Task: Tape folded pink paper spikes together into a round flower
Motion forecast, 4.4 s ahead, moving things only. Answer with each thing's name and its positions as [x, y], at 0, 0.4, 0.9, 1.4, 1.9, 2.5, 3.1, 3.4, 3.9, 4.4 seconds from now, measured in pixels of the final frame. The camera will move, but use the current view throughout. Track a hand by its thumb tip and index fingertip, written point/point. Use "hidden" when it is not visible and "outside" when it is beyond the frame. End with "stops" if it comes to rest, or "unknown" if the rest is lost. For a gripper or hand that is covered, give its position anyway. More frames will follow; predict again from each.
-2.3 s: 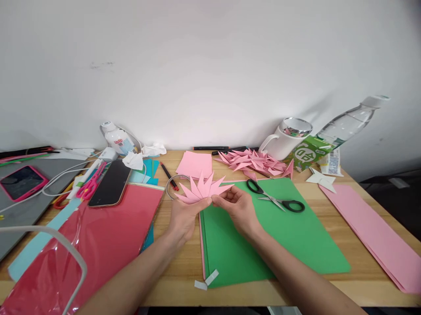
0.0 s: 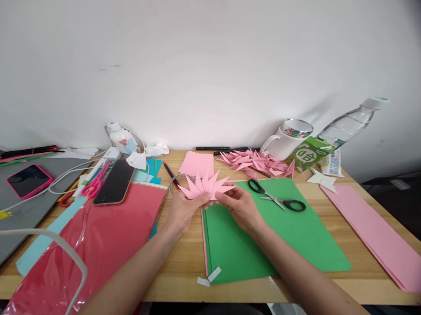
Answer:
pink paper spike flower: [206, 188] [207, 189] [216, 208] [218, 208] [216, 216] [215, 182] [216, 195] [213, 197] [214, 199] [214, 204]
thin white tape roll: [182, 186] [182, 186] [182, 186] [182, 186] [182, 186] [182, 186] [181, 185] [180, 168] [195, 177] [212, 183]
left hand: [215, 193]/[206, 185] [219, 197]/[208, 186] [202, 208]/[215, 206] [208, 210]/[220, 204] [217, 214]/[225, 210] [216, 203]/[213, 189] [181, 195]/[187, 199] [192, 179]/[186, 174] [201, 185]/[203, 182] [217, 198]/[219, 197]
right hand: [217, 195]/[217, 188] [215, 199]/[218, 194] [219, 203]/[221, 186] [222, 204]/[221, 190] [226, 212]/[221, 201] [223, 189]/[221, 187] [224, 183]/[223, 178] [223, 185]/[221, 181] [227, 183]/[223, 182] [224, 193]/[216, 183]

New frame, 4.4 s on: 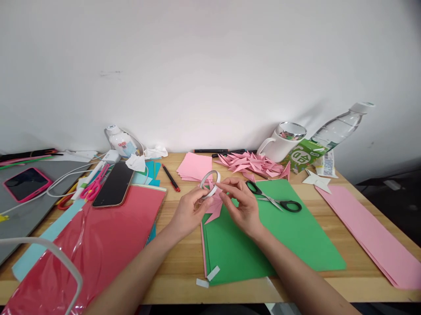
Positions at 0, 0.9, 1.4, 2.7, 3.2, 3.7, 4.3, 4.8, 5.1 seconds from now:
thin white tape roll: [210, 184] [198, 176] [196, 181] [203, 184] [217, 190] [221, 196] [217, 195] [214, 192] [219, 202]
black-handled scissors: [272, 200] [272, 200] [258, 201] [248, 247] [237, 238] [242, 239] [241, 237] [255, 206] [239, 190]
left hand: [215, 199]/[217, 198] [199, 183]/[197, 184] [188, 180]/[199, 191] [203, 187]/[211, 191] [214, 203]/[223, 206] [218, 211]/[226, 221] [221, 212]/[223, 224] [215, 209]/[216, 186] [219, 218]/[224, 191]
right hand: [222, 194]/[214, 185] [248, 183]/[240, 178] [263, 201]/[252, 202] [254, 240]/[230, 212] [245, 222]/[220, 228] [244, 228]/[229, 235] [234, 245]/[228, 232] [241, 200]/[240, 195] [223, 186]/[232, 180]

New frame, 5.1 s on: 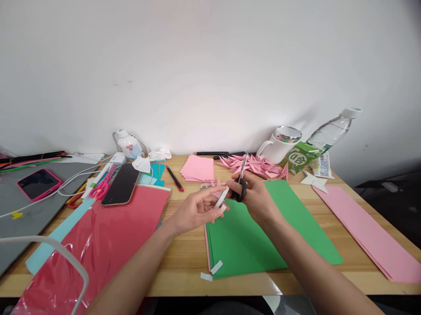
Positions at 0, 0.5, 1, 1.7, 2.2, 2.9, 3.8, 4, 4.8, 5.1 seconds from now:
pink paper spike flower: [214, 194] [214, 194] [214, 194] [214, 194] [214, 194] [214, 194] [214, 194] [214, 194] [212, 203] [209, 203]
thin white tape roll: [222, 197] [227, 190] [217, 184] [223, 189] [223, 189] [189, 177] [186, 183] stops
black-handled scissors: [241, 182] [245, 178] [253, 220] [245, 217] [246, 221] [268, 207] stops
short white tape strip: hidden hidden hidden hidden [220, 213] [207, 188] [218, 184] [226, 180] [222, 176] [221, 174]
left hand: [223, 213]/[226, 189] [223, 221]/[225, 210] [210, 203]/[212, 196] [220, 217]/[219, 209] [222, 217]/[220, 210] [207, 192]/[203, 188] [192, 175]/[218, 183] [197, 178]/[198, 168] [212, 191]/[203, 181] [214, 192]/[208, 199]
right hand: [226, 183]/[233, 179] [233, 174]/[237, 176] [267, 232]/[238, 228] [249, 217]/[234, 226] [247, 217]/[238, 228] [275, 214]/[264, 200] [223, 188]/[223, 193] [229, 183]/[229, 186] [216, 196]/[225, 174] [218, 192]/[221, 179]

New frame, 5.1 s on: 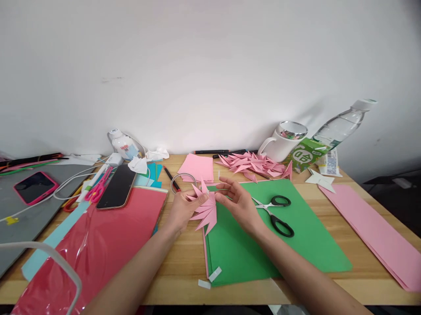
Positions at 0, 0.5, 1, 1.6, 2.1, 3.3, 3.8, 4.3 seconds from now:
pink paper spike flower: [206, 208] [206, 209] [203, 225] [203, 233] [203, 238] [204, 239] [204, 229] [204, 218]
short white tape strip: [219, 176] [219, 188] [222, 199] [225, 221] [220, 235] [219, 232] [216, 217] [214, 203]
left hand: [212, 195]/[206, 202] [210, 191]/[201, 204] [215, 202]/[201, 217] [217, 214]/[197, 223] [220, 220]/[194, 220] [221, 222]/[197, 222] [215, 207]/[196, 217] [213, 195]/[194, 208]
right hand: [216, 195]/[219, 181] [222, 189]/[220, 194] [227, 208]/[227, 203] [228, 221]/[230, 220] [223, 233]/[230, 216] [219, 231]/[215, 214] [215, 218]/[222, 198] [213, 208]/[216, 205]

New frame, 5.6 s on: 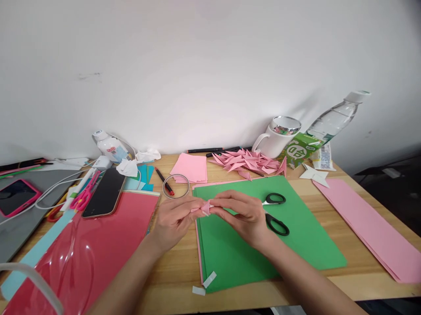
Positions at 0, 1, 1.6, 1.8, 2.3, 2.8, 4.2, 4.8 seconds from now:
pink paper spike flower: [205, 208] [203, 220] [205, 221] [203, 212] [196, 218] [197, 220] stops
left hand: [202, 212]/[208, 211] [200, 228]/[209, 220] [202, 224]/[210, 218] [203, 207]/[203, 218] [199, 196]/[185, 212] [203, 200]/[189, 216] stops
right hand: [213, 209]/[207, 206] [221, 216]/[207, 213] [217, 218]/[208, 212] [214, 212]/[211, 215] [207, 209]/[209, 209] [206, 211]/[209, 212] stops

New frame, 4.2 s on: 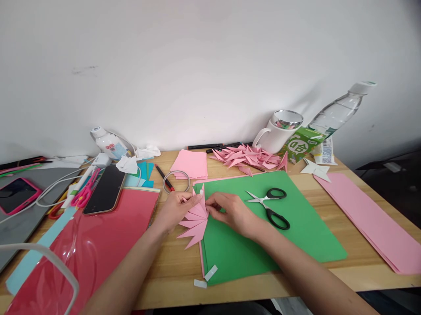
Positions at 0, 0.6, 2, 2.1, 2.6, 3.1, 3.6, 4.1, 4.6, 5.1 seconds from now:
pink paper spike flower: [196, 219] [196, 218] [192, 209] [192, 209] [190, 208] [191, 209] [196, 212] [197, 214] stops
short white tape strip: hidden hidden [213, 207] [214, 208] [227, 266] stops
single folded pink paper spike: [244, 169] [244, 169] [244, 169] [244, 169] [244, 169] [241, 172] [223, 181] [212, 190] [208, 192] [206, 193]
left hand: [205, 196]/[188, 210] [204, 195]/[188, 210] [192, 185]/[183, 202] [191, 184]/[184, 200] [190, 183]/[183, 197] [190, 183]/[184, 197] [195, 187]/[184, 204] [199, 193]/[187, 208] stops
right hand: [209, 208]/[208, 212] [208, 206]/[207, 211] [210, 203]/[216, 205] [211, 202]/[218, 204] [217, 193]/[217, 196] [242, 174]/[245, 174] [223, 183]/[223, 185] [212, 195]/[215, 196] [208, 197]/[210, 200] [206, 204]/[210, 200]

